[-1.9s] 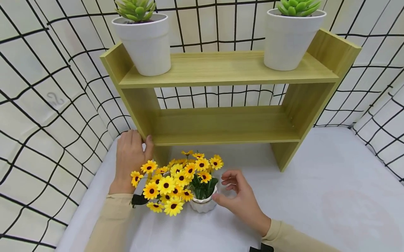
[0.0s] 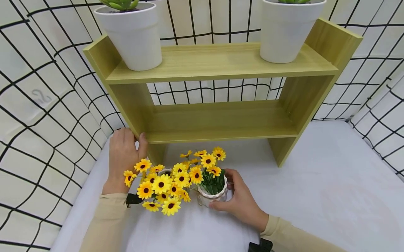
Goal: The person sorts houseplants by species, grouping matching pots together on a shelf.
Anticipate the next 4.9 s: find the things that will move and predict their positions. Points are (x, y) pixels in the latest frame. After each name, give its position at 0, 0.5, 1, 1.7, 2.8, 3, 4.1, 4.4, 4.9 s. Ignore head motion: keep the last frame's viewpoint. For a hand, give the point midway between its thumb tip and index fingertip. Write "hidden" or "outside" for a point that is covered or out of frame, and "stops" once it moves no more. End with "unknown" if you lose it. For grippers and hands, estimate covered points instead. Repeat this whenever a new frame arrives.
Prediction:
white pot of orange-yellow daisies with grassy leaves: (209, 179) (209, 179) (211, 178) (212, 178) (217, 169) (218, 168) (210, 156) (205, 142) (195, 120)
right hand: (208, 186) (208, 186) (210, 184) (211, 184) (218, 179) (219, 178) (213, 168) (208, 155) (200, 132)

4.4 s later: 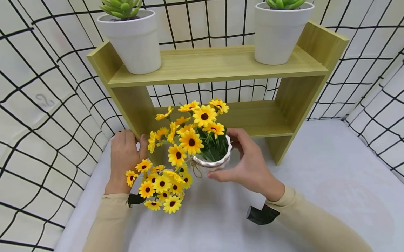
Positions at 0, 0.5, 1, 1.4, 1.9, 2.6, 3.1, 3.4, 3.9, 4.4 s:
white pot of orange-yellow daisies with grassy leaves: (204, 141) (194, 121) (187, 112) (184, 112) (179, 111) (176, 110) (168, 107) stops
right hand: (207, 154) (198, 132) (191, 121) (187, 120) (182, 119) (186, 121) (177, 117) (176, 117) (182, 124) (192, 153)

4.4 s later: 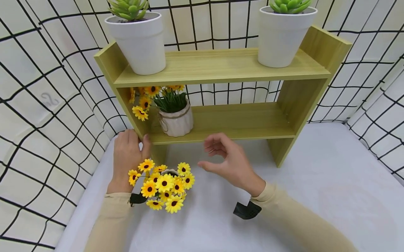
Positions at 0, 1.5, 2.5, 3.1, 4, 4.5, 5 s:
white pot of pale yellow and orange daisies: (165, 185) (165, 185) (167, 185) (189, 187) (213, 189) (213, 190) (212, 194)
right hand: (195, 154) (172, 189) (169, 187) (188, 186) (209, 189) (206, 186) (208, 193)

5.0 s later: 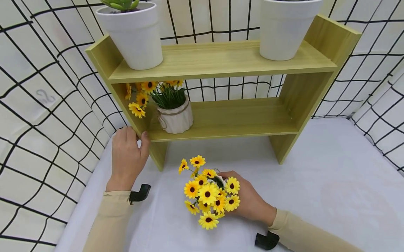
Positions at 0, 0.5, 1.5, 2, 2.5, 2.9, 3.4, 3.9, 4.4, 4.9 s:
white pot of pale yellow and orange daisies: (211, 192) (211, 191) (209, 197) (207, 200) (205, 202) (205, 203) (208, 190) (215, 177) (225, 157) (240, 125)
right hand: (208, 190) (205, 188) (208, 197) (206, 200) (204, 206) (203, 206) (207, 195) (214, 183) (225, 166) (236, 139)

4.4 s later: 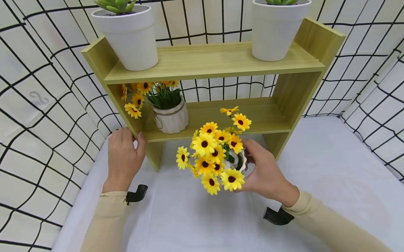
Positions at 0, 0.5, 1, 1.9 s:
white pot of pale yellow and orange daisies: (220, 155) (234, 124) (241, 112) (246, 101)
right hand: (221, 164) (231, 138) (237, 121) (244, 106)

